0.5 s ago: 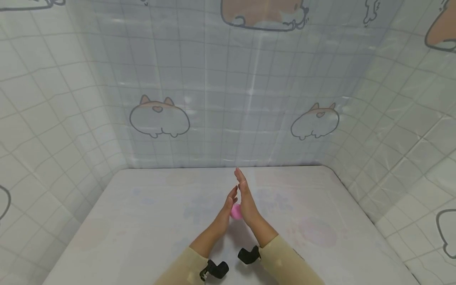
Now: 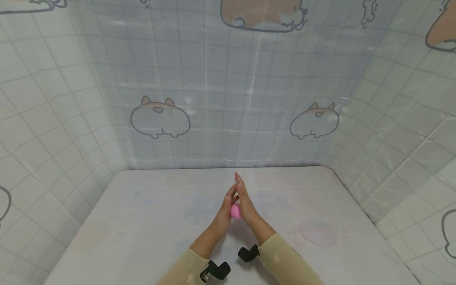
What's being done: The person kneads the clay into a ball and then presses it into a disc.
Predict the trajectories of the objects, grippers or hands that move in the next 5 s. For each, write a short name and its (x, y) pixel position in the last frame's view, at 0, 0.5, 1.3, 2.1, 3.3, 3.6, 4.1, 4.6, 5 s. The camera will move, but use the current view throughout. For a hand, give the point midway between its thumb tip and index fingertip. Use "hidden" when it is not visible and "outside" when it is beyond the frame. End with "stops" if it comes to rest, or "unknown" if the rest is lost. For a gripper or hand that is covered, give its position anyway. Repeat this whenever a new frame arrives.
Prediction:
left hand: (225, 190) (217, 185) (223, 189) (218, 185) (226, 191) (226, 190) (219, 182) (223, 185) (227, 188)
right hand: (231, 179) (226, 187) (227, 180) (224, 181) (233, 177) (234, 178) (228, 184) (235, 179) (235, 178)

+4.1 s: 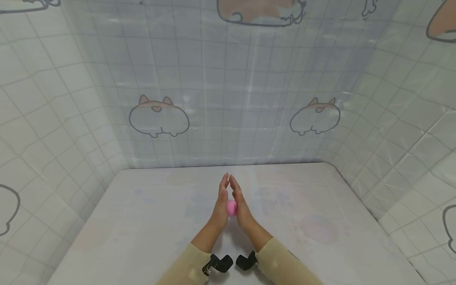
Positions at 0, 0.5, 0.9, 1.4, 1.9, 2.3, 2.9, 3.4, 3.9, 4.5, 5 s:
left hand: (219, 181) (224, 184) (228, 188) (212, 179) (220, 184) (227, 188) (215, 181) (225, 186) (222, 185) (214, 179) (225, 188)
right hand: (229, 183) (235, 179) (235, 177) (221, 189) (231, 182) (237, 174) (223, 186) (235, 176) (231, 177) (220, 189) (233, 176)

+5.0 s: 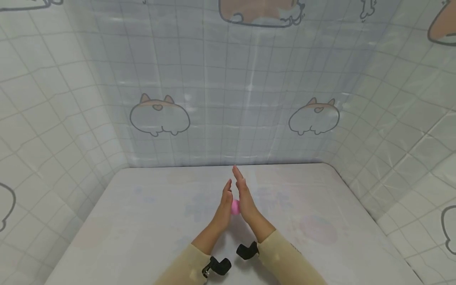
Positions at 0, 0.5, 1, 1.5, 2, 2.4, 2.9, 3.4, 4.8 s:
left hand: (224, 186) (217, 181) (215, 178) (226, 186) (221, 183) (215, 181) (226, 188) (216, 180) (212, 180)
right hand: (232, 174) (227, 180) (225, 183) (234, 175) (229, 182) (228, 180) (232, 173) (221, 182) (226, 186)

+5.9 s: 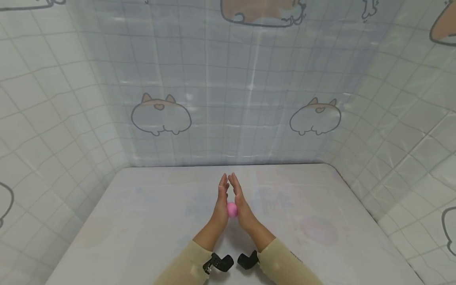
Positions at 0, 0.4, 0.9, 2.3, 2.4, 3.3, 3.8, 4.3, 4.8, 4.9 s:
left hand: (216, 180) (223, 186) (221, 182) (217, 181) (217, 180) (224, 187) (212, 178) (216, 182) (221, 185) (220, 184)
right hand: (230, 184) (234, 177) (230, 179) (227, 183) (226, 183) (234, 176) (220, 188) (225, 183) (231, 175) (229, 176)

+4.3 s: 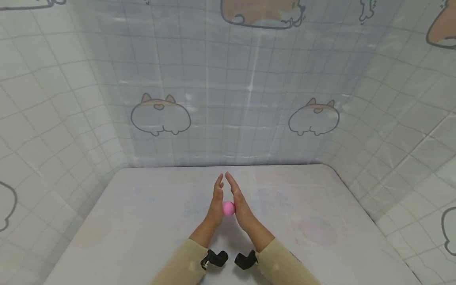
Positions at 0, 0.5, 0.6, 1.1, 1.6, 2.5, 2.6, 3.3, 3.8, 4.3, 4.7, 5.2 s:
left hand: (215, 181) (221, 184) (220, 183) (215, 177) (225, 186) (219, 178) (219, 179) (223, 189) (218, 182) (222, 189) (221, 183) (214, 175)
right hand: (225, 182) (231, 174) (229, 175) (224, 183) (235, 172) (228, 182) (228, 182) (229, 183) (227, 188) (230, 179) (230, 179) (221, 186)

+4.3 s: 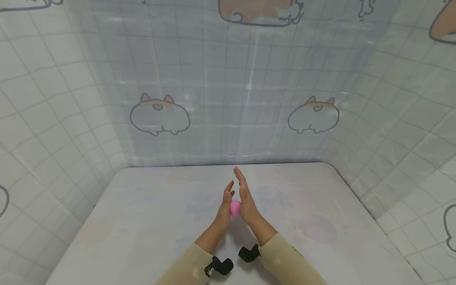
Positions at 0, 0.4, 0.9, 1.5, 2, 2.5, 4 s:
pink clay ball: (235, 208) (237, 206) (231, 204) (233, 203) (235, 208) (229, 211) (224, 200)
left hand: (224, 187) (223, 182) (215, 173) (220, 181) (222, 186) (216, 180) (213, 174)
right hand: (232, 177) (232, 177) (223, 185) (229, 175) (228, 179) (222, 189) (220, 176)

